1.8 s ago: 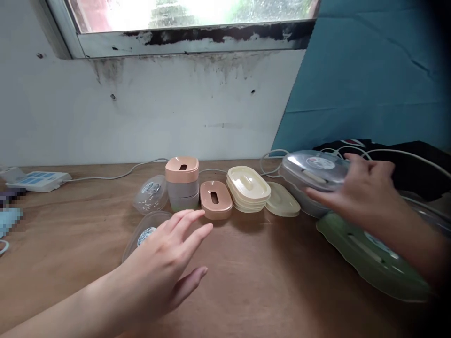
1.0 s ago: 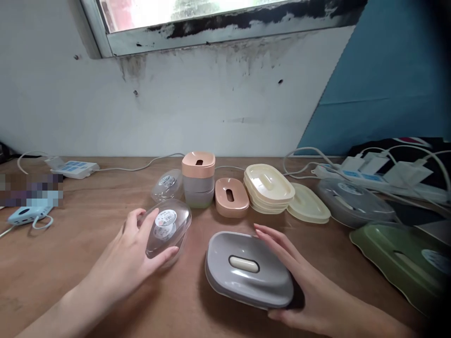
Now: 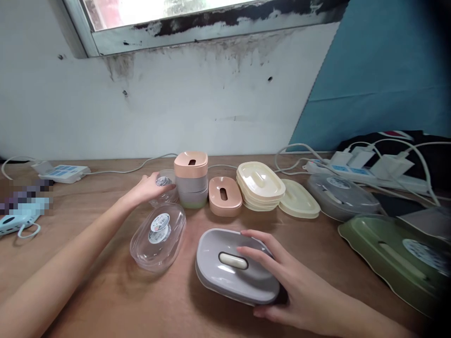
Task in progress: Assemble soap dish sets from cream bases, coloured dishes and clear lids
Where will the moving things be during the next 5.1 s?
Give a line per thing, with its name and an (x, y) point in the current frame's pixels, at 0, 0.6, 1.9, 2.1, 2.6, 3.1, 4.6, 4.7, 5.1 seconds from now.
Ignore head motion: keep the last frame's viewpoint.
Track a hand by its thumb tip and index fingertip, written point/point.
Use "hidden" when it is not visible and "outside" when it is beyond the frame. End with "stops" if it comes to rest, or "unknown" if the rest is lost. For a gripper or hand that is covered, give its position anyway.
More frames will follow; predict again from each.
grey soap dish: (237, 265) (247, 261) (222, 181) stops
cream soap dish base: (233, 261) (244, 296) (238, 267) (238, 269) (267, 274) (307, 183) (299, 192) stops
clear lid with label: (342, 192) (342, 192) (342, 192) (342, 192) (342, 192) hidden (342, 192) (333, 192) (274, 191)
left hand: (175, 184)/(162, 177) (231, 283)/(245, 234) (231, 295)/(236, 270) (232, 305)/(239, 270) (222, 279)/(246, 270) (224, 283)/(241, 277) (226, 287)/(241, 279) (226, 286)/(240, 279) (227, 285)/(243, 274)
right hand: (258, 310)/(236, 255) (258, 292)/(247, 261) (219, 198)/(225, 188) (221, 206)/(224, 188) (277, 308)/(256, 259) (303, 194)/(305, 181) (317, 175)/(323, 172) unknown

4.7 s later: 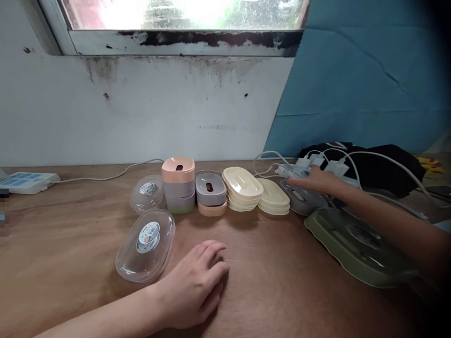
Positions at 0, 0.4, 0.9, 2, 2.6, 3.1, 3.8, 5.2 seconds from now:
clear lid with label: (298, 191) (255, 192) (153, 236) (145, 238) stops
green soap dish: (356, 246) (356, 246) (356, 246) (331, 238) (254, 263) (240, 261) (252, 230) (212, 184)
clear lid with label: (360, 238) (360, 238) (360, 238) (331, 231) (253, 256) (129, 175) (151, 186) (147, 189)
cream soap dish base: hidden hidden hidden hidden hidden (236, 258) (237, 269) (249, 270)
left hand: (217, 286)/(230, 276) (218, 284)/(232, 271) (158, 257)/(162, 222) (187, 283)/(210, 266) (240, 296)/(242, 224) (133, 182)/(113, 170) (157, 187)/(137, 177) (228, 292)/(232, 243)

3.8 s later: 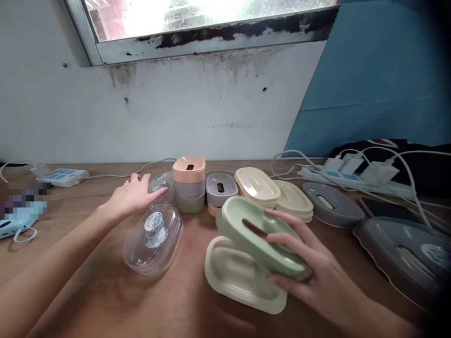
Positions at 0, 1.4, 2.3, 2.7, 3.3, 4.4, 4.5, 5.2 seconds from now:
green soap dish: (261, 237) (221, 198) stops
cream soap dish base: (244, 276) (256, 279) (292, 195) stops
grey soap dish: (409, 258) (409, 258) (409, 258) (344, 273) (232, 279) (244, 255) (255, 241) (220, 173)
clear lid with label: (417, 252) (417, 252) (417, 252) (344, 265) (234, 270) (154, 231) stops
cream soap dish base: hidden hidden hidden hidden (241, 276) (238, 293) (238, 293) (250, 281)
left hand: (167, 186)/(149, 175) (233, 298)/(240, 248) (229, 293)/(240, 259) (230, 291)/(244, 254) (232, 328)/(246, 252) (214, 282)/(214, 229) (232, 294)/(239, 238) (251, 327)/(245, 261)
right hand: (262, 261)/(260, 243) (288, 328)/(245, 268) unknown

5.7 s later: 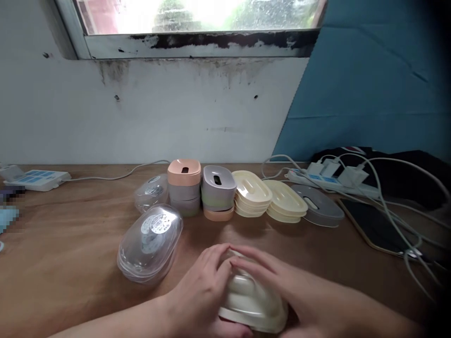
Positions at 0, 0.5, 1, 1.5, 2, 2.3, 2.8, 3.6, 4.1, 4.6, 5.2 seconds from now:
cream soap dish base: (252, 296) (309, 193) (291, 195) (291, 195) (291, 195) (291, 195) (291, 195) (291, 195) (291, 195) (291, 195) hidden
grey soap dish: (319, 205) (322, 207) (324, 209) (279, 307) (248, 277) (238, 251) (255, 270) (222, 171) (219, 174) (221, 177) (221, 177)
cream soap dish base: hidden hidden hidden (271, 301) (237, 275) (242, 302) (246, 319) (253, 285) (252, 285) (251, 284) (287, 189)
left hand: outside/(244, 262) (226, 294)/(240, 258) (224, 300)/(238, 263) outside/(260, 264) (238, 336)/(236, 241) (233, 288)/(228, 231) (228, 318)/(250, 255) (244, 322)/(251, 248) (239, 314)/(249, 248) (247, 297)/(243, 284) (233, 299)/(244, 302)
right hand: (267, 334)/(229, 258) (310, 208)/(310, 190) (322, 213)/(314, 213) outside/(281, 311) (263, 321)/(250, 226) (269, 302)/(260, 227) (277, 300)/(249, 241) (214, 178)/(228, 175) (216, 184)/(219, 176) (254, 296)/(228, 247) (283, 194)/(294, 183)

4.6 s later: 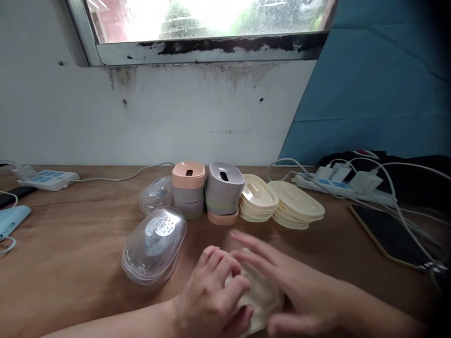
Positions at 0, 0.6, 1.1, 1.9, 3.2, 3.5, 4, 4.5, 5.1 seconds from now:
cream soap dish base: (255, 291) (293, 193) stops
left hand: (251, 305)/(247, 291) (237, 306)/(248, 310) (206, 270)/(215, 248) (157, 256)/(151, 224) (162, 197)/(153, 179) (163, 193)/(152, 177) (233, 311)/(234, 259) (228, 303)/(231, 256) (226, 302)/(231, 256)
right hand: (258, 304)/(232, 252) (289, 198)/(301, 187) (290, 209)/(300, 187) (290, 205)/(297, 185) (227, 284)/(209, 262) (225, 286)/(209, 267) (246, 275)/(226, 252) (245, 277)/(226, 253) (244, 281)/(225, 251)

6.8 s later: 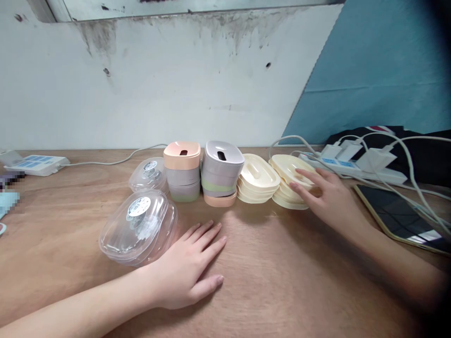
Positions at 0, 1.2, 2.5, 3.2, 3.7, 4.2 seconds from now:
cream soap dish base: (294, 171) (222, 254) (231, 231) (232, 233) stops
left hand: (222, 282)/(228, 239) (226, 251)/(210, 217) (203, 243)/(209, 216) (212, 252)/(209, 215) stops
right hand: (293, 183)/(294, 172) (245, 311)/(218, 276) (252, 258)/(237, 217) (253, 258)/(239, 214) (252, 257)/(237, 216) (252, 243)/(241, 210)

